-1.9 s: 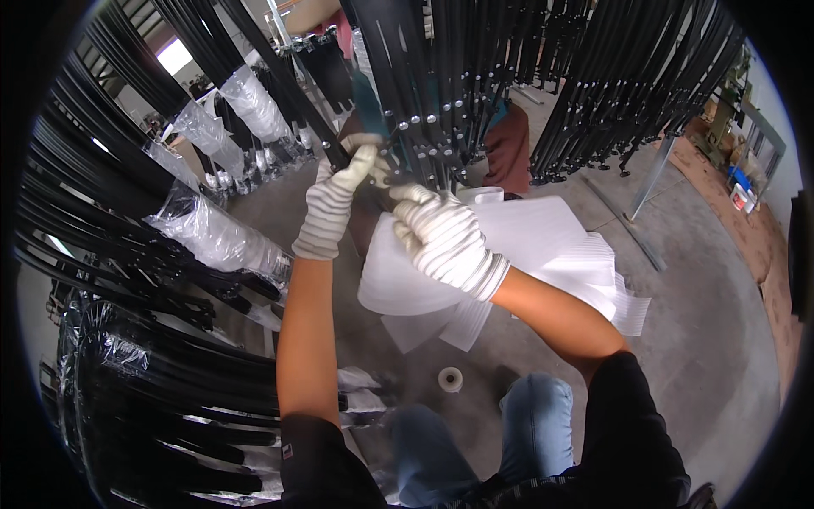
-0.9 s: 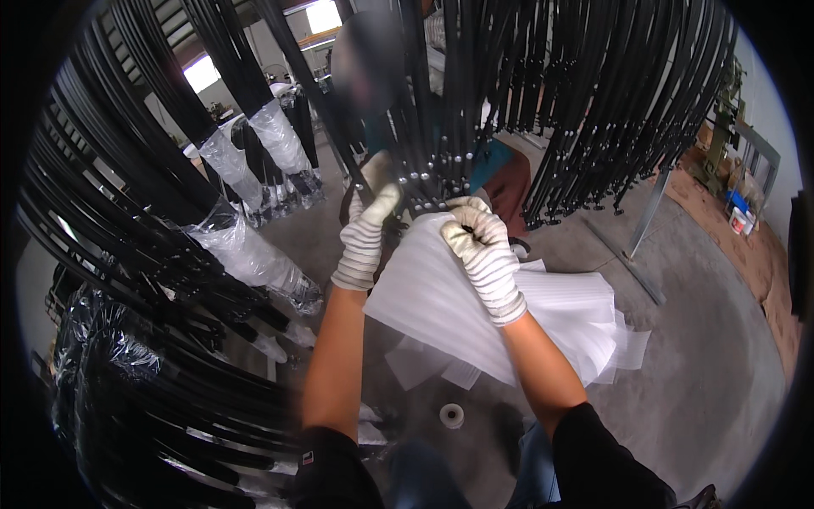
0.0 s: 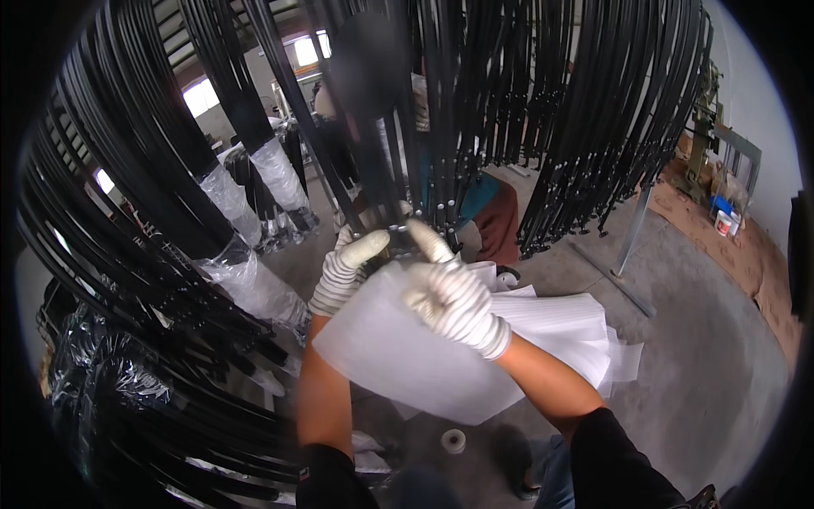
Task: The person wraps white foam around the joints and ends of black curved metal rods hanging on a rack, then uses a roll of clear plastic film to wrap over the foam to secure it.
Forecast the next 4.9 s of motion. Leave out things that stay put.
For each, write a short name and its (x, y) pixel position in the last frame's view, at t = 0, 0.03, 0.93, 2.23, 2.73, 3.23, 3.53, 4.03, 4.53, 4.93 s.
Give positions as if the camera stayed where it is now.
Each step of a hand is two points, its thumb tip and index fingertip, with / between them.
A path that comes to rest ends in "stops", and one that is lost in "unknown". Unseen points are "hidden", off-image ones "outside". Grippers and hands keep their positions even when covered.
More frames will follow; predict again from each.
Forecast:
white foam sheet: (407, 350) (406, 357) (437, 435) (390, 384) (391, 374) (399, 347) (411, 344) (422, 321) (444, 304) (444, 299)
black curved metal rod assembly: (333, 172) (333, 173) (324, 209) (300, 227) (326, 229) (325, 214) (341, 201) (340, 197) (351, 199) (350, 186)
left hand: (383, 236)/(397, 211) (384, 237)/(398, 212) (336, 260)/(369, 236) (344, 275)/(353, 257) (368, 324)/(364, 311) (370, 295)/(382, 273) (388, 289)/(393, 272) (371, 276)/(375, 248) (376, 278)/(387, 242) (397, 276)/(398, 243)
right hand: (409, 280)/(397, 268) (403, 285)/(393, 278) (420, 412)/(402, 406) (386, 337)/(389, 336) (388, 313)/(390, 315) (414, 297)/(411, 295) (431, 315)/(433, 309) (441, 272)/(448, 272) (450, 239)/(450, 231) (445, 201)/(439, 199)

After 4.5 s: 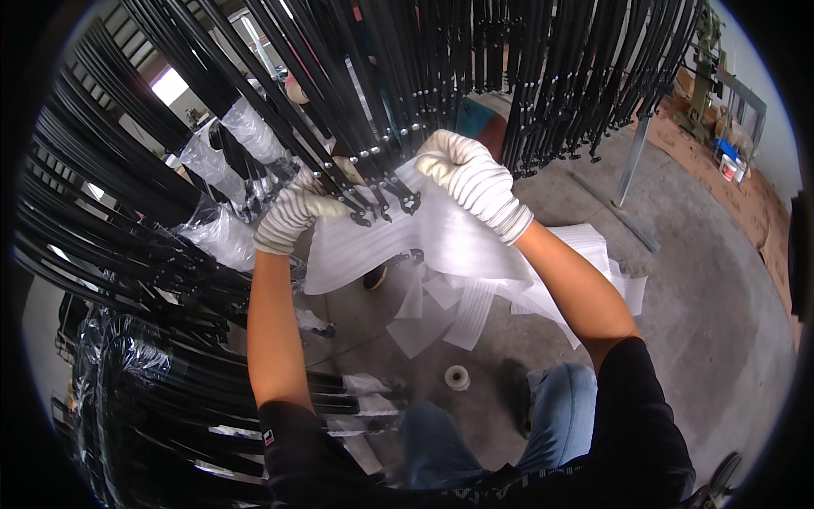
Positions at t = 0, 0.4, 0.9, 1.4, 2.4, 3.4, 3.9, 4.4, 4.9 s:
white foam sheet: (420, 232) (416, 226) (416, 223) (422, 235) (421, 246) (415, 254) (417, 253) (429, 228) (425, 219)
black curved metal rod assembly: (312, 137) (307, 125) (311, 120) (316, 124) (304, 124) (297, 149) (299, 149) (275, 154) (275, 154)
left hand: (346, 211)/(355, 174) (364, 206)/(365, 173) (342, 188)/(329, 182) (341, 179)/(329, 180) (370, 187)/(366, 186) (366, 199)/(347, 194) (368, 203)/(352, 200) (313, 222)/(300, 208) (285, 186)/(283, 181)
right hand: (420, 164)/(421, 156) (406, 125)/(401, 124) (405, 157)/(408, 151) (412, 151)/(413, 151) (397, 175)/(399, 163) (374, 171)/(381, 165) (390, 146)/(395, 146) (386, 125)/(389, 117) (397, 142)/(402, 136)

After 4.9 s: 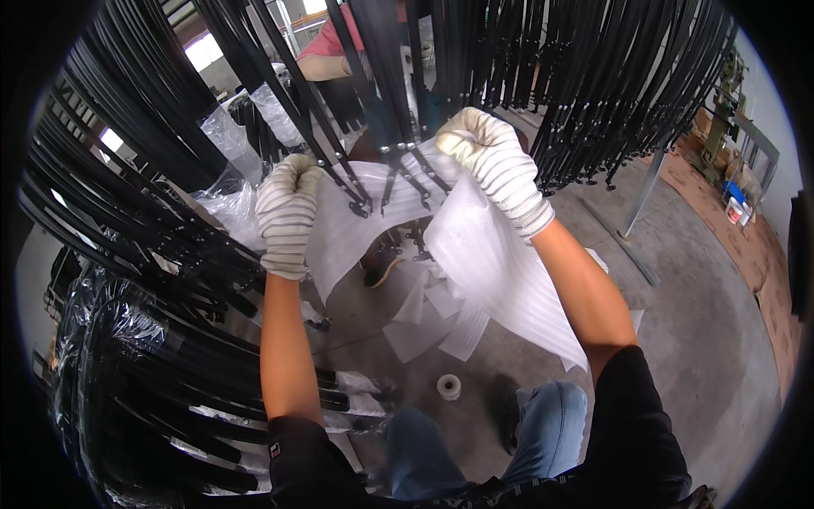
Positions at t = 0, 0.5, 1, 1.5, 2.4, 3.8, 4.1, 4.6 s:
white foam sheet: (452, 223) (406, 202) (360, 278) (361, 266) (398, 263) (389, 245) (389, 242) (461, 207)
black curved metal rod assembly: (320, 127) (320, 127) (295, 98) (344, 113) stops
black curved metal rod assembly: hidden hidden (388, 100) (377, 101) (398, 116) (410, 98) (405, 103) (445, 96)
left hand: (312, 171)/(310, 165) (317, 178)/(312, 166) (308, 180)/(300, 150) (371, 150)/(382, 114) (408, 181)/(378, 143) (407, 173)/(397, 145) (417, 176)/(402, 148) (437, 177)/(424, 152)
right hand: (438, 142)/(442, 137) (416, 193)/(421, 174) (350, 209)/(361, 177) (352, 229)/(354, 206) (398, 227)/(406, 226) (406, 199)/(413, 205) (410, 194)/(417, 200) (476, 166)/(485, 168)

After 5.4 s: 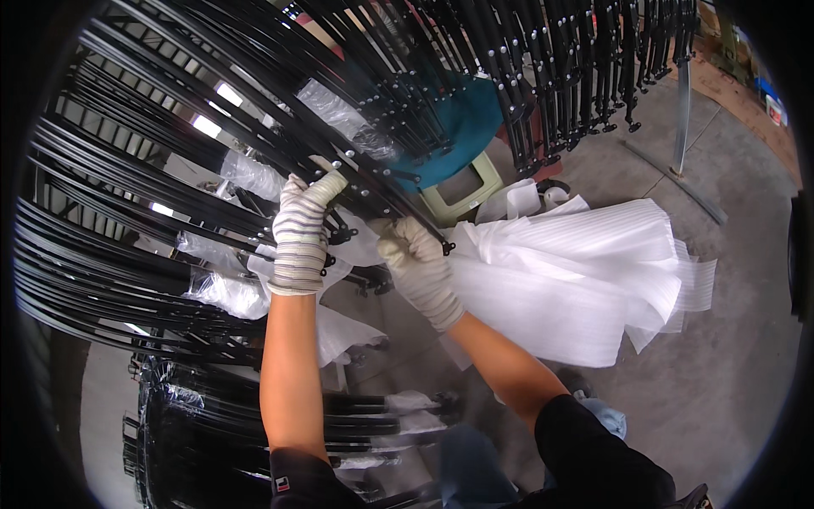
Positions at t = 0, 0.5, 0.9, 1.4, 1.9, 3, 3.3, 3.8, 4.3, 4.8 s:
white foam sheet: (362, 248) (363, 248) (380, 244) (411, 277) (409, 267) (436, 251) (430, 259) (435, 244) (433, 256) (433, 263)
black curved metal rod assembly: (305, 146) (291, 153) (294, 144) (283, 163) (275, 154) (286, 160) (301, 151) (300, 150) (296, 160) (306, 156)
left hand: (341, 174)/(331, 166) (346, 166)/(322, 157) (357, 162)/(323, 149) (342, 186)/(331, 174) (319, 177)/(344, 170) (362, 241)/(334, 234) (364, 216)/(350, 204) (360, 213)/(346, 212) (357, 233)/(354, 231) (373, 243)/(358, 226)
right hand: (388, 246)/(384, 235) (378, 245)/(382, 235) (408, 236)/(401, 215) (397, 232)/(402, 223) (397, 212)/(403, 206) (344, 181)/(363, 183) (353, 179)/(365, 168) (367, 177)/(372, 161) (363, 199)/(362, 183) (363, 195)/(363, 179)

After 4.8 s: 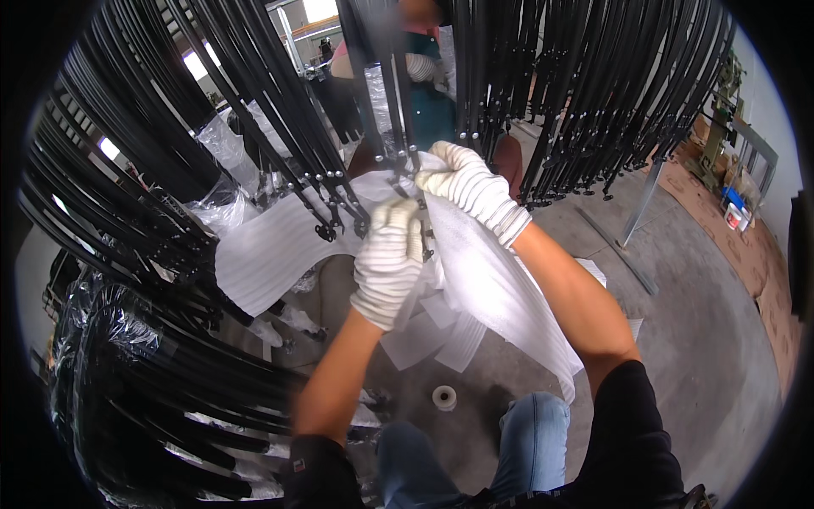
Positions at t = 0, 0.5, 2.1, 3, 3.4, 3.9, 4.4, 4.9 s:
white foam sheet: (458, 248) (454, 246) (438, 257) (433, 239) (423, 248) (412, 252) (426, 247) (423, 233)
black curved metal rod assembly: (384, 121) (378, 118) (344, 127) (351, 141) (348, 143) (349, 142) (356, 138) (354, 128)
left hand: (412, 217)/(404, 198) (403, 194)/(371, 185) (379, 188)/(359, 182) (392, 209)/(375, 193) (382, 216)/(368, 203) (374, 220)/(372, 211) (408, 221)/(403, 200) (410, 215)/(377, 187)
right hand: (419, 174)/(418, 162) (410, 186)/(403, 167) (385, 188)/(381, 171) (395, 201)/(377, 185) (375, 209)/(368, 191) (393, 206)/(371, 189) (404, 216)/(380, 176) (408, 198)/(387, 190)

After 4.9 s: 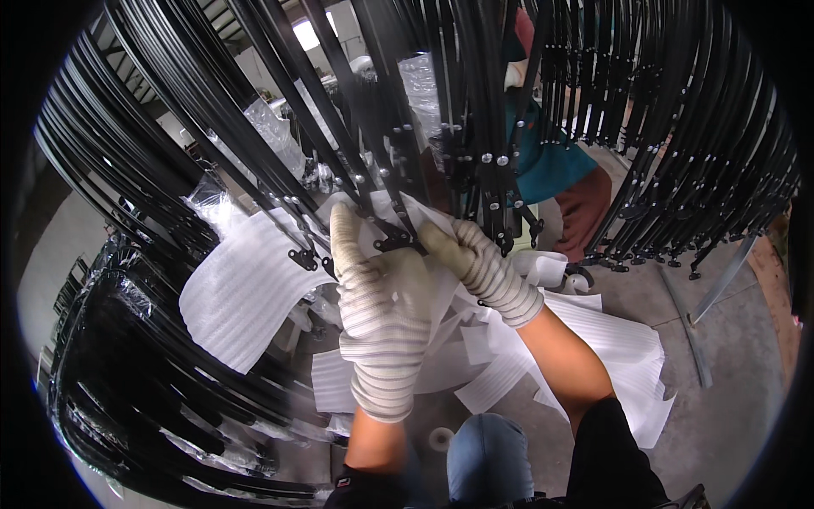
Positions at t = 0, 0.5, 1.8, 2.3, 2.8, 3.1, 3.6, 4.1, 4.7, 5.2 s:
white foam sheet: (435, 280) (437, 305) (421, 319) (434, 313) (482, 338) (457, 349) (451, 338) (483, 289) (540, 256) (499, 308)
black curved metal rod assembly: (356, 134) (358, 133) (375, 107) (357, 112) (404, 103) (382, 72) (400, 78) (382, 94) (342, 94) (334, 63)
left hand: (409, 259)/(370, 214) (393, 229)/(367, 196) (390, 155)/(382, 141) (347, 178)/(318, 134) (466, 179)/(511, 140) (448, 164)/(497, 141) (458, 177)/(492, 156) (440, 208)/(465, 183) (405, 214)/(443, 199) (371, 167)/(411, 158)
right hand: (420, 233)/(400, 216) (416, 243)/(409, 213) (405, 209)/(433, 162) (419, 214)/(431, 171) (481, 280)/(484, 268) (475, 273)/(469, 274) (461, 259)/(448, 248) (499, 203)/(506, 213) (511, 104)/(520, 108) (441, 198)/(435, 181)

